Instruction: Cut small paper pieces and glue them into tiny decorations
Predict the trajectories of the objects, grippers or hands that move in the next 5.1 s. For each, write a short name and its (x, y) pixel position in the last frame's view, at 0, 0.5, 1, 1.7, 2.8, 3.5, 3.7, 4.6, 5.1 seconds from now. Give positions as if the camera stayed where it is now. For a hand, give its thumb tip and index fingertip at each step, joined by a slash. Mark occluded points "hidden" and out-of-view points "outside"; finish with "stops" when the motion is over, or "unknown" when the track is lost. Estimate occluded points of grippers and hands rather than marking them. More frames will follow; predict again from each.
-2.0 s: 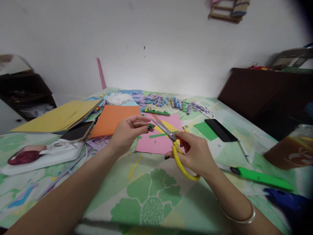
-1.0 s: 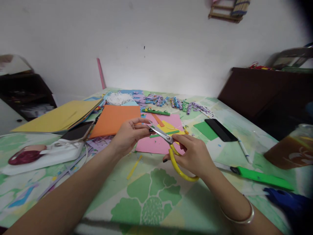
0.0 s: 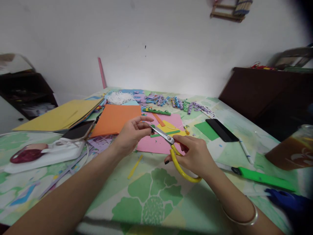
left hand: (156, 130)/(154, 121) (154, 129)/(151, 119) (154, 128)/(148, 117) (153, 126)/(146, 115) (152, 130)/(152, 120) (151, 128)/(146, 121) (151, 128)/(146, 121) (150, 128)/(142, 119) (150, 127)/(143, 119)
right hand: (167, 153)/(170, 141) (169, 152)/(170, 142) (167, 154)/(170, 141) (171, 152)/(171, 141) (166, 160)/(171, 155) (166, 160)/(164, 150) (163, 159)/(164, 152) (164, 157)/(164, 150) (166, 160)/(171, 155)

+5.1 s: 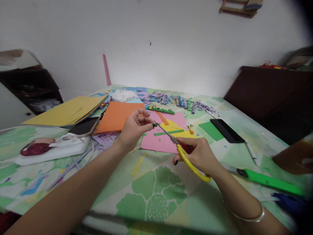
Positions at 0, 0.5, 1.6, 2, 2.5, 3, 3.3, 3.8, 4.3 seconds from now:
scissors with yellow and red handles: (177, 143) (178, 143) (178, 142) (195, 133) (210, 141) (219, 142) stops
small green paper piece: (156, 125) (155, 124) (154, 124) (157, 125) (165, 136) (177, 147) (177, 148) stops
left hand: (155, 125)/(149, 116) (154, 126)/(148, 116) (154, 124)/(147, 115) (156, 125)/(151, 117) (167, 136)/(162, 129) (177, 147)/(169, 140) (178, 148)/(170, 141) (177, 149)/(172, 142) (178, 152)/(171, 144)
right hand: (171, 158)/(176, 154) (174, 154)/(182, 156) (177, 151)/(184, 155) (189, 139)/(195, 140) (214, 142)/(213, 139) (177, 144)/(177, 147) (176, 147)/(178, 148) stops

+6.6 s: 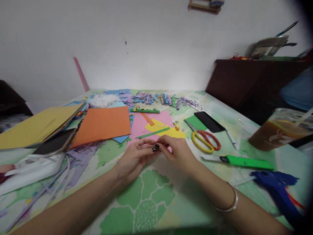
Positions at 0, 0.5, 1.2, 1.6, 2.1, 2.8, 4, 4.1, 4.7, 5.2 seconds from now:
orange paper strip: (148, 119) (148, 119) (148, 119) (148, 119) (148, 119) (148, 119) (151, 122) (151, 122) (151, 126) (150, 134)
left hand: (157, 150)/(156, 142) (159, 154)/(155, 144) (157, 152)/(156, 140) (158, 152)/(157, 142) (158, 150)/(153, 138) (154, 145)/(151, 140) (153, 122)/(154, 119) unknown
right hand: (159, 145)/(156, 146) (159, 146)/(156, 148) (157, 149)/(158, 149) (156, 150)/(155, 151) (157, 150)/(157, 151) (166, 146)/(161, 147) (172, 132)/(168, 133) (172, 133)/(168, 133) (159, 145)/(158, 138) (156, 145)/(157, 143)

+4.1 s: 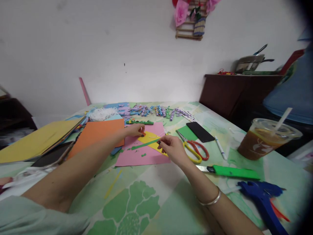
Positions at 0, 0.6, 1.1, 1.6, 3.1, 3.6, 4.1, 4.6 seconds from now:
orange paper strip: (143, 134) (137, 138) (134, 146) (134, 146) (136, 148) stops
right hand: (161, 143)/(157, 144) (144, 155)/(144, 149) (140, 156)/(142, 154) (140, 157)/(142, 155) (139, 160)/(144, 154) (140, 160)/(146, 154) (142, 159)/(147, 158) (144, 156)/(152, 153)

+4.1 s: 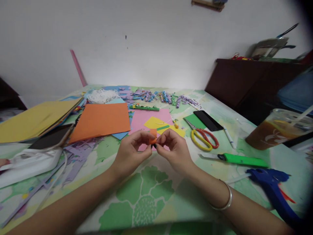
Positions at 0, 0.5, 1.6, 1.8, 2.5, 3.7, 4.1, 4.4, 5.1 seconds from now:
scissors with yellow and red handles: (198, 133) (198, 133) (195, 134) (195, 135) (194, 129) (163, 143) (161, 144) stops
orange paper strip: (153, 134) (155, 134) (151, 129) (148, 126) (141, 124) (139, 123) (143, 125) stops
left hand: (153, 146)/(155, 140) (153, 143)/(147, 123) (148, 137)/(146, 132) (147, 136)/(142, 130) (141, 127)/(137, 127) (138, 124)/(136, 120) (141, 126)/(138, 123) (141, 127)/(138, 126) (139, 128)/(139, 127)
right hand: (157, 145)/(162, 144) (158, 142)/(167, 139) (194, 136)/(195, 132) (194, 138)/(199, 135) (195, 133)/(201, 129) (160, 154)/(159, 150) (158, 158)/(157, 150) (156, 157)/(157, 150) (155, 159)/(156, 151)

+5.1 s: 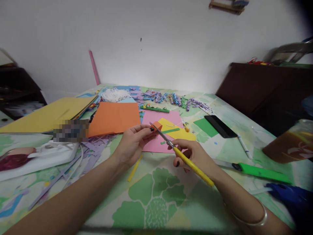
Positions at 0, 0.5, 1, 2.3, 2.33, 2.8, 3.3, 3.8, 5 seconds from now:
scissors with yellow and red handles: (174, 148) (174, 148) (173, 148) (173, 148) (173, 148) (173, 148) (173, 148) (179, 139) (172, 146)
orange paper strip: (157, 126) (157, 126) (157, 126) (157, 126) (157, 126) (156, 126) (156, 124) (158, 150) (160, 154)
left hand: (155, 129)/(154, 128) (155, 128)/(154, 128) (155, 129)/(154, 128) (155, 129)/(154, 129) (155, 129)/(154, 129) (155, 129)/(154, 129) (155, 129)/(153, 129) (153, 136)/(150, 136) (158, 130)/(154, 126)
right hand: (169, 162)/(169, 153) (169, 161)/(169, 153) (169, 160)/(168, 153) (169, 158)/(168, 153) (169, 158)/(168, 153) (169, 157)/(168, 153) (169, 158)/(167, 152) (174, 147)/(173, 140) (171, 156)/(171, 141)

